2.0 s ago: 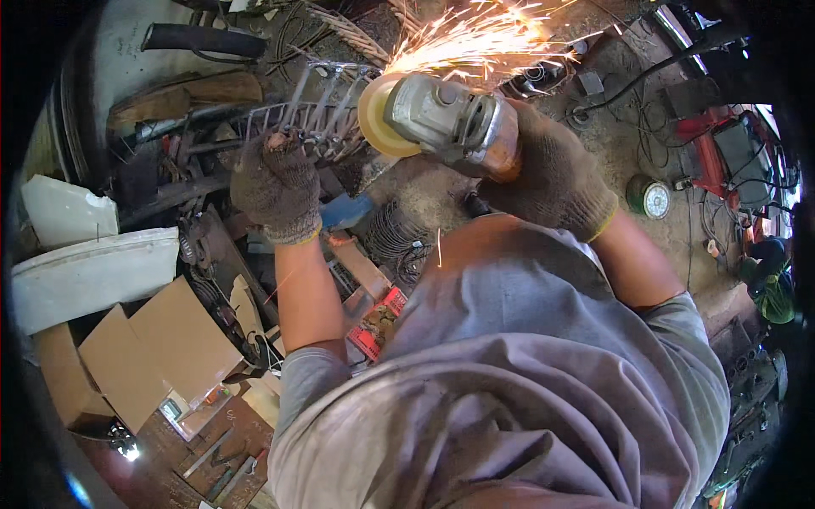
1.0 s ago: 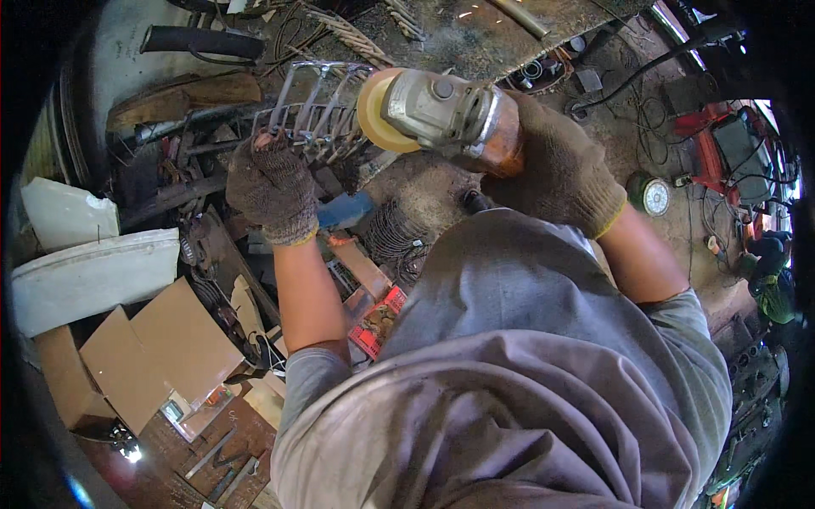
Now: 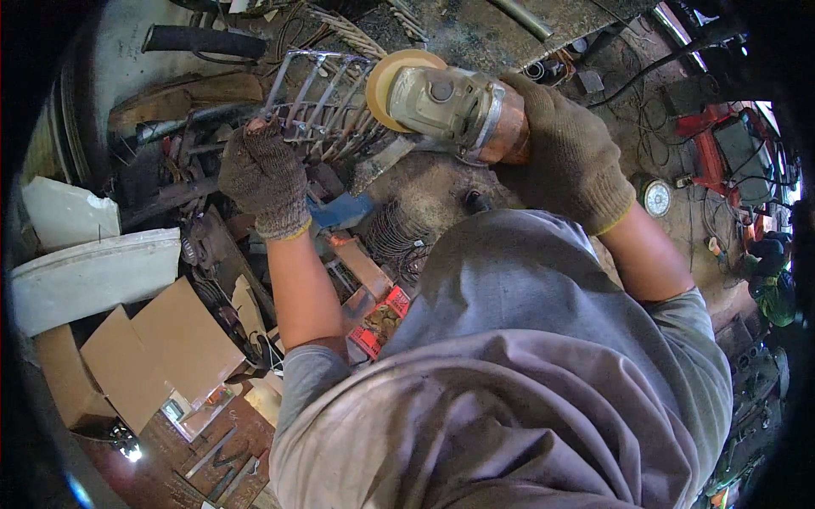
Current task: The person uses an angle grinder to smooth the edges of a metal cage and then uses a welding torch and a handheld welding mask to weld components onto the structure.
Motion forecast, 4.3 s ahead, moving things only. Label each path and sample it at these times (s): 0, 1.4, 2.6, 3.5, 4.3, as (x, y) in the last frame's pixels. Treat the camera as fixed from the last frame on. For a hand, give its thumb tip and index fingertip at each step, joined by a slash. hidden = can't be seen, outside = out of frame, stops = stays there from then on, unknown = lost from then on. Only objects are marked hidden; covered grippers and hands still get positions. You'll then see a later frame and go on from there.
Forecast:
metal wire cage: (321, 104) (331, 122) (328, 70) (336, 52) (336, 52)
orange angle grinder: (466, 111) (494, 136) (540, 116) (564, 23) outside
left hand: (258, 116)/(262, 123) (265, 148)/(252, 129) (246, 36)/(239, 27) (549, 184)/(544, 149) (581, 142)/(576, 139)
right hand: (505, 152)/(505, 82) (533, 204)/(525, 114) (546, 177)/(564, 117) (560, 61)/(565, 25) outside

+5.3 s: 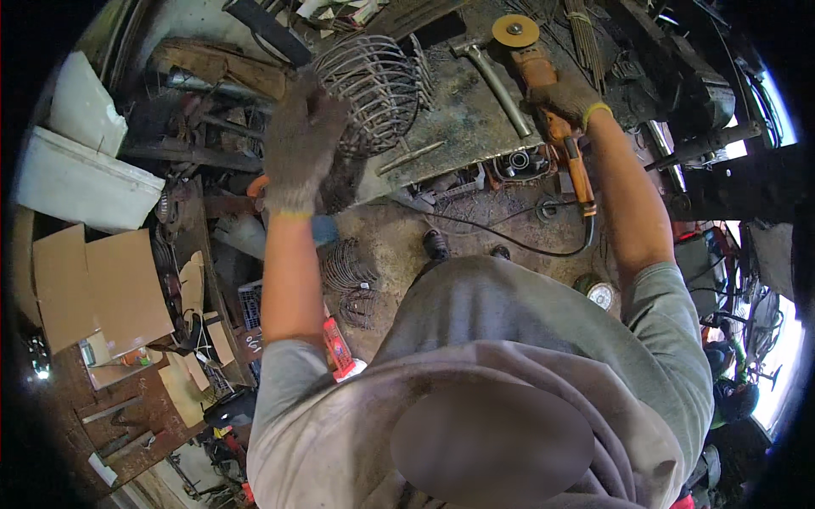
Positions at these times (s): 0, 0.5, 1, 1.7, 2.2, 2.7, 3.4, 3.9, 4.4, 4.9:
metal wire cage: (365, 94) (370, 91) (332, 116) (351, 135) (363, 142) (367, 137) (350, 134) (351, 134) (365, 117) (365, 112)
orange angle grinder: (540, 79) (544, 73) (541, 78) (546, 96) stops
left hand: (349, 101)/(326, 80) (350, 50)/(329, 46) (268, 77)/(274, 81) (293, 81)/(300, 79) (311, 77)/(322, 81) (309, 72)/(321, 72) (285, 88)/(297, 88) (302, 79)/(310, 79) (331, 60)/(332, 53) (324, 54)/(333, 44)
right hand: (535, 99)/(547, 85) (536, 96)/(563, 82) (538, 105)/(572, 77) (512, 176)/(530, 148) (487, 185)/(496, 158) (487, 184)/(496, 160) (605, 135)/(630, 121) (678, 154)/(695, 163) (634, 133)/(653, 124) (609, 130)/(623, 118)

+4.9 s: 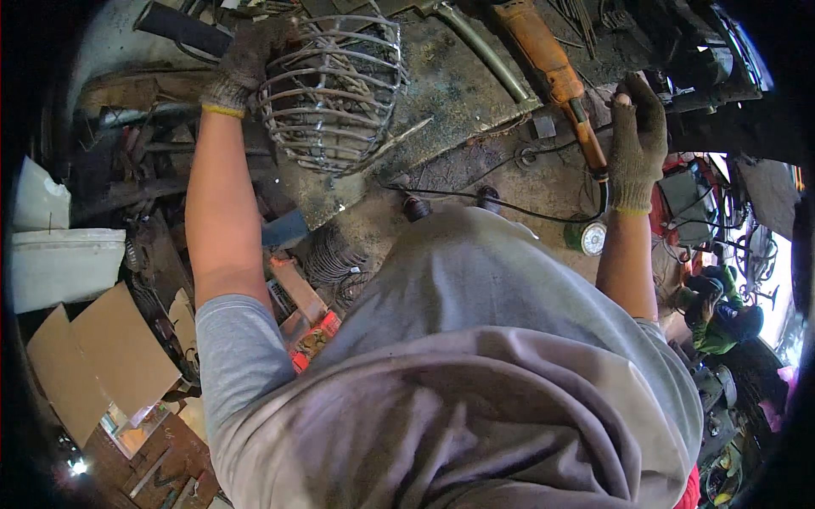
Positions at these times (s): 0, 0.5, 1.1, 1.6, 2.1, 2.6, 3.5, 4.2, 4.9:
metal wire cage: (331, 94) (362, 86) (359, 86) (335, 61) (353, 88) (354, 65) (346, 78) (362, 89) (374, 69)
left hand: (273, 40)/(281, 27) (319, 32)/(328, 16) (337, 28)/(332, 15) (243, 45)/(251, 39) (252, 117)/(271, 83) (310, 121)/(328, 81) (310, 146)/(340, 107) (254, 138)/(277, 95) (311, 37)/(290, 32)
right hand: (626, 97)/(636, 82) (674, 108)/(682, 108) (677, 116)/(686, 117) (670, 130)/(679, 124) (575, 129)/(573, 91) (483, 184)/(493, 127) (399, 211)/(408, 135) (538, 150)/(540, 109) (525, 147)/(525, 121)

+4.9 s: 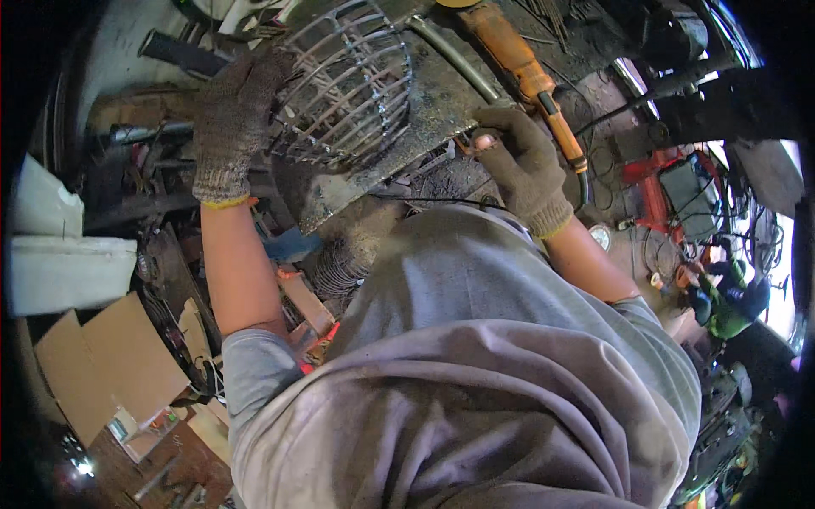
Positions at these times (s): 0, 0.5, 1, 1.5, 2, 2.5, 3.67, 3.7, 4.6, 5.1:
metal wire cage: (339, 87) (347, 86) (337, 91) (341, 91) (329, 98) (329, 98) (336, 122) (341, 123) (347, 122) (352, 119)
welding torch (electrode holder): (688, 76) (688, 76) (688, 76) (688, 76) (688, 76) (694, 79) (730, 153) (731, 158) (683, 177) (593, 243)
left hand: (278, 65)/(264, 61) (307, 61)/(297, 46) (281, 57)/(272, 53) (281, 59)/(270, 58) (268, 71)/(258, 67) (262, 84)/(253, 78) (314, 71)/(299, 68) (319, 71)/(304, 68) (343, 69)/(322, 56) (341, 70)/(324, 45)
right hand: (479, 141)/(482, 117) (485, 156)/(485, 133) (483, 157)/(481, 136) (472, 169)/(472, 141) (579, 117)/(594, 99) (661, 74)/(680, 92) (696, 151)/(703, 142) (699, 158)/(704, 148) (655, 192)/(645, 178) (555, 259)/(564, 235)

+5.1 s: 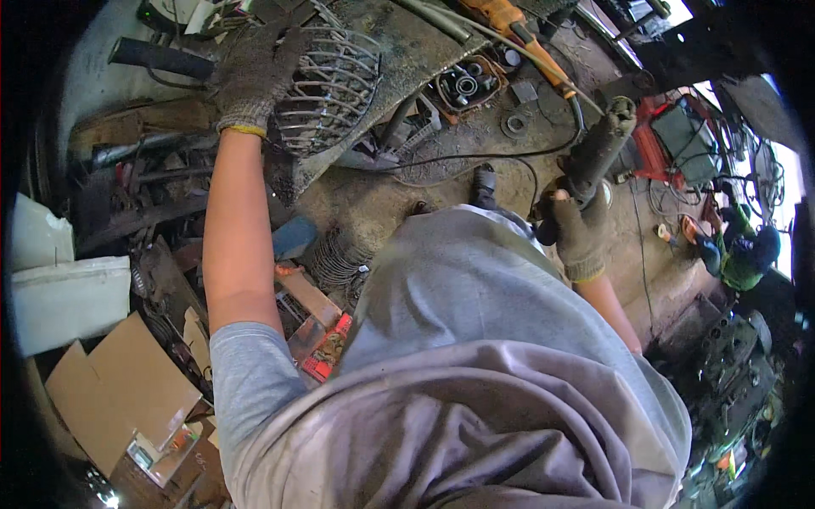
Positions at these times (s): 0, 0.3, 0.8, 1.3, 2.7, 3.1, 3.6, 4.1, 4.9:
metal wire cage: (321, 89) (324, 89) (311, 90) (303, 102) (303, 102) hidden hidden hidden hidden
welding torch (electrode holder): (596, 153) (601, 174) (633, 125) (624, 122) (603, 103) (565, 98) (534, 126) (539, 122) (528, 114)
handheld welding mask: outside outside outside (289, 2) (140, 26) (317, 130) (357, 136) (369, 120) (355, 117)
left hand: (300, 35)/(281, 18) (300, 36)/(281, 19) (279, 27)/(259, 29) (253, 21)/(246, 26) (139, 90)/(138, 78) (261, 207)/(234, 182) (280, 203)/(263, 183) (291, 191)/(276, 177) (288, 192)/(269, 177)
right hand: (557, 189)/(563, 166) (562, 203)/(565, 182) (604, 157)/(598, 142) (600, 162)/(596, 151) (579, 152)/(584, 136) (565, 153)/(577, 117) (528, 173)/(556, 145) (528, 175)/(557, 156) (535, 161)/(558, 133)

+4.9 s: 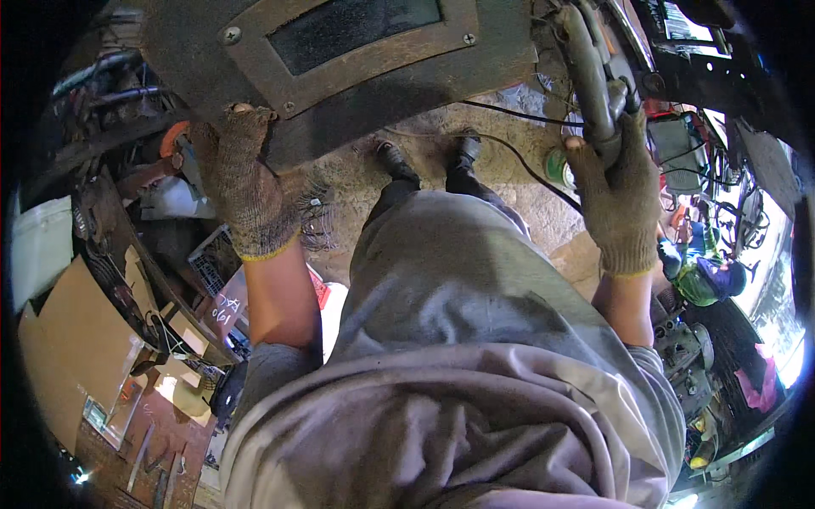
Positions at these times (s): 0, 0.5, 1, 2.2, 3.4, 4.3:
welding torch (electrode holder): (591, 83) (591, 74) (613, 85) (573, 103) (594, 115) (550, 99)
handheld welding mask: (354, 28) (371, 23) (392, 28) (383, 14) (347, 22) (135, 6)
left hand: (246, 113)/(225, 91) (259, 100)/(237, 70) (259, 105)/(240, 78) (254, 77)/(235, 47) (269, 96)/(224, 79) (190, 105)/(115, 97)
right hand: (576, 136)/(602, 113) (577, 133)/(604, 109) (581, 137)/(602, 121) (549, 147)/(567, 131) (561, 147)/(552, 125) (516, 132)/(518, 118)

